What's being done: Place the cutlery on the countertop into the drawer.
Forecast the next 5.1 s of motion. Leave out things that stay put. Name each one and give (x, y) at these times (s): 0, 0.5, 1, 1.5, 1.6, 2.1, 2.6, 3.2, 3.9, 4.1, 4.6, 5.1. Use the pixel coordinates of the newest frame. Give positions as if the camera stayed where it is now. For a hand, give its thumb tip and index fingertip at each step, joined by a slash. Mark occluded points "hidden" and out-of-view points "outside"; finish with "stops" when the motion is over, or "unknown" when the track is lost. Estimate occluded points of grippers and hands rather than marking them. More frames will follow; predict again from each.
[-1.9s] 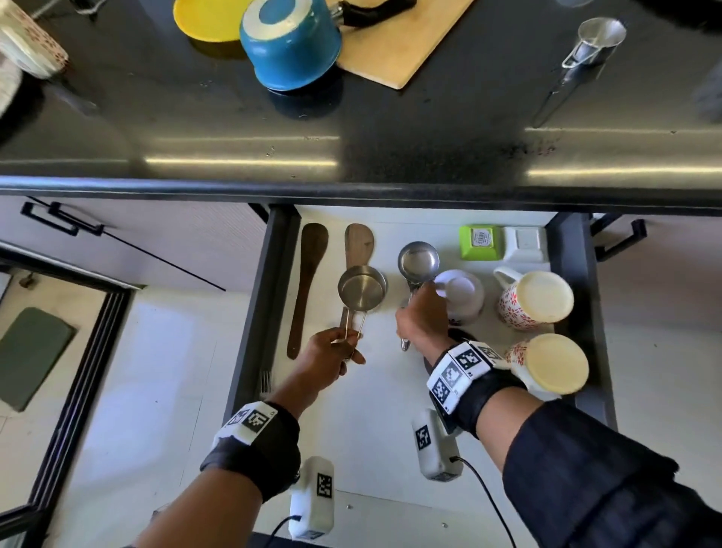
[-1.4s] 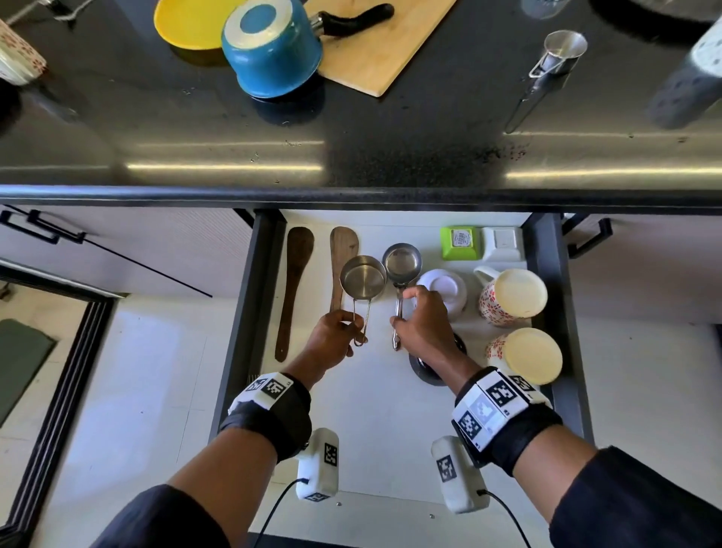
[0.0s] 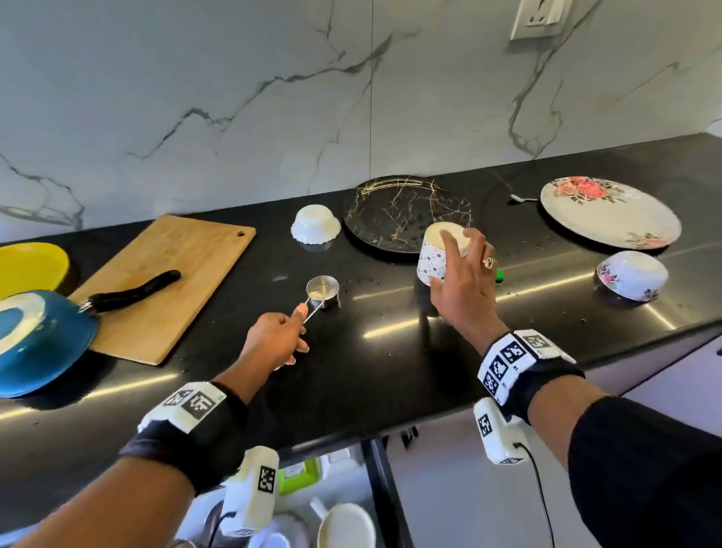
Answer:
small steel measuring cup with wire handle: (323, 293) (318, 314) outside outside outside outside outside outside outside outside outside outside
white mug with black pattern: (441, 253) (395, 291) outside outside outside outside outside outside outside outside outside hidden
left hand: (303, 304)/(304, 333) (281, 347)/(285, 353) outside outside outside outside outside outside outside outside outside outside
right hand: (435, 283)/(446, 239) (383, 301)/(413, 251) outside outside outside outside outside outside outside outside outside outside

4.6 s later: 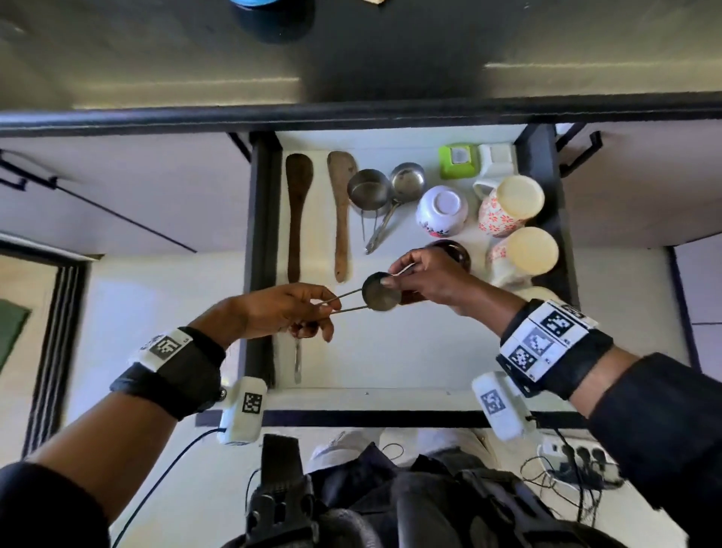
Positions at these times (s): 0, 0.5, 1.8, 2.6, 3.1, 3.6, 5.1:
small steel measuring cup with wire handle: (380, 292) (338, 314) (321, 320) stops
left hand: (340, 315)/(337, 316) (288, 381)/(281, 337) (213, 341)/(211, 306) outside outside outside outside
right hand: (383, 284)/(391, 277) (330, 302)/(329, 297) (264, 287)/(259, 262) outside outside outside outside

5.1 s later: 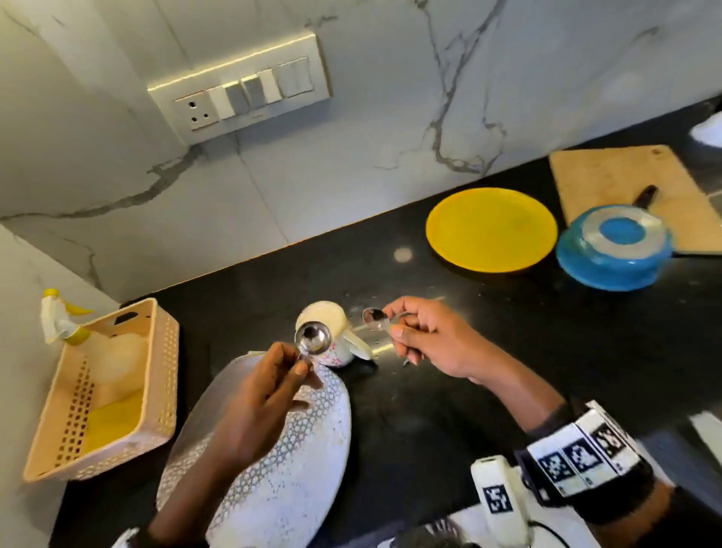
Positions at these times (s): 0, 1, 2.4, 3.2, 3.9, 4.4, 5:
round steel measuring spoon: (311, 340) outside outside outside outside outside outside
small steel spoon: (384, 318) hidden outside outside outside stops
left hand: (298, 355)/(304, 363) outside outside outside outside outside outside
right hand: (386, 324)/(380, 318) outside outside outside outside outside outside

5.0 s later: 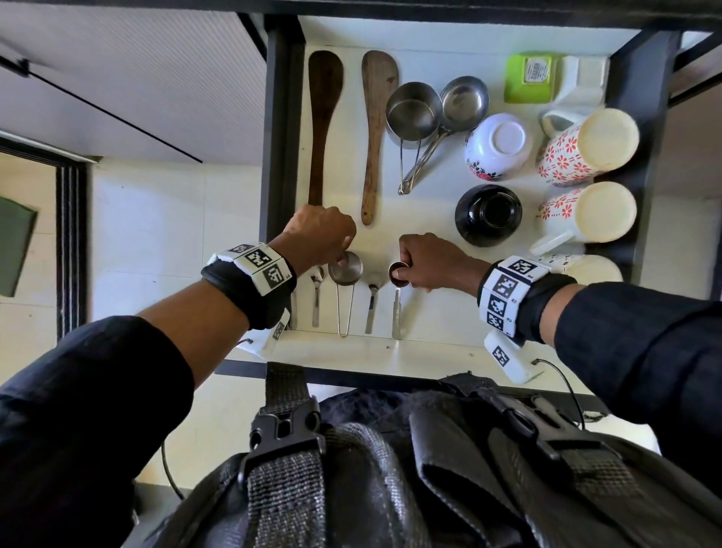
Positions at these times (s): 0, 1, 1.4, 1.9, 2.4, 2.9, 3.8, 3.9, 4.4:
white mug with red flowers: hidden outside outside outside outside outside (447, 235) (487, 265) (489, 281)
left hand: (344, 253)/(342, 239) (336, 66)/(321, 64) outside outside outside outside (423, 281)/(434, 183) (443, 303)/(445, 226) (426, 304)/(429, 258)
right hand: (399, 272)/(408, 264) (406, 54)/(429, 54) outside outside outside outside (415, 283)/(439, 182) (470, 315)/(482, 229) (483, 315)/(488, 252)

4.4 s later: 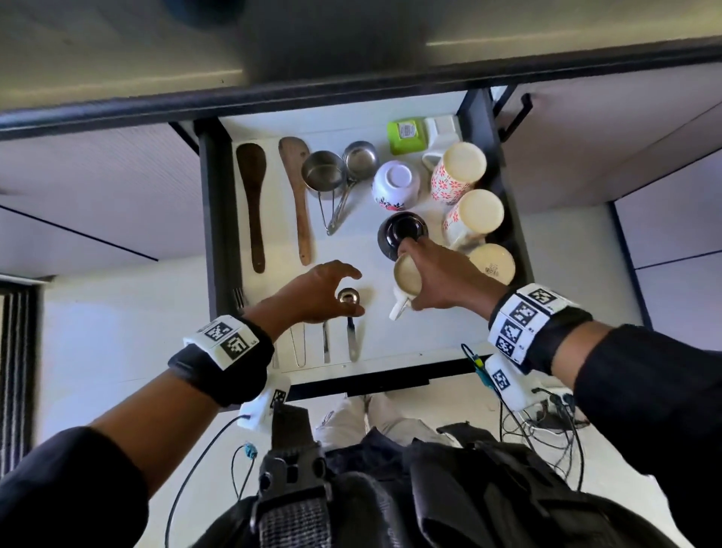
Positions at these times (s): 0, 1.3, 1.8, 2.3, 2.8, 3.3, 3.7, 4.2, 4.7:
white bowl with pink flowers: hidden outside outside outside outside outside outside (638, 235) (374, 293)
steel teaspoon: hidden outside outside outside outside outside outside (598, 140) (441, 216)
left hand: (363, 310)/(359, 274) outside outside outside outside outside outside (667, 244)/(568, 215) (416, 315)/(327, 271)
right hand: (415, 311)/(404, 258) outside outside outside outside outside outside (601, 137)/(578, 111) (435, 216)/(426, 196)

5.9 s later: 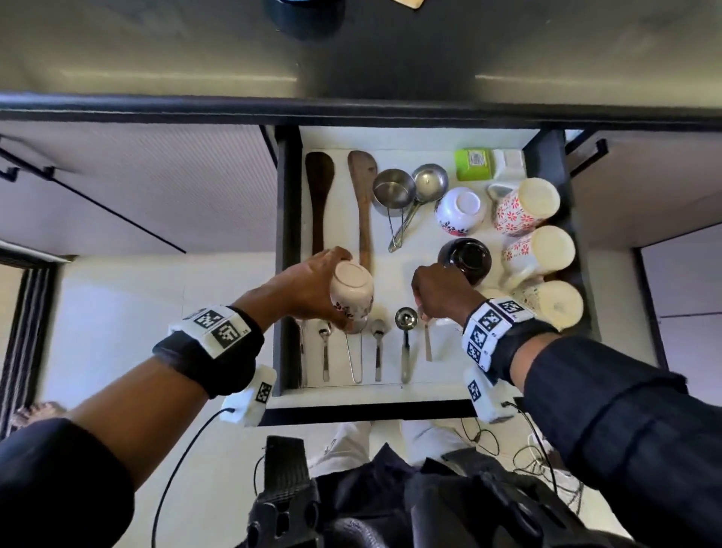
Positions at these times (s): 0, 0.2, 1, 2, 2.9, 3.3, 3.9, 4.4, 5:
white bowl with pink flowers: (351, 292) (353, 288) (439, 272) (439, 268) (486, 248) hidden hidden hidden hidden
black bowl: (465, 259) (465, 259) (467, 259) (483, 253) (540, 256) hidden hidden hidden hidden
left hand: (348, 326)/(350, 259) (351, 322)/(352, 256) (421, 307)/(443, 248) (419, 295)/(435, 241) (610, 75)/(607, 63) (642, 29)/(633, 4) outside outside outside
right hand: (431, 306)/(422, 299) (431, 305)/(425, 293) (472, 286)/(469, 254) (471, 276)/(481, 263) (682, 105)/(683, 107) outside (648, 45)/outside (648, 41)/outside (641, 45)/outside

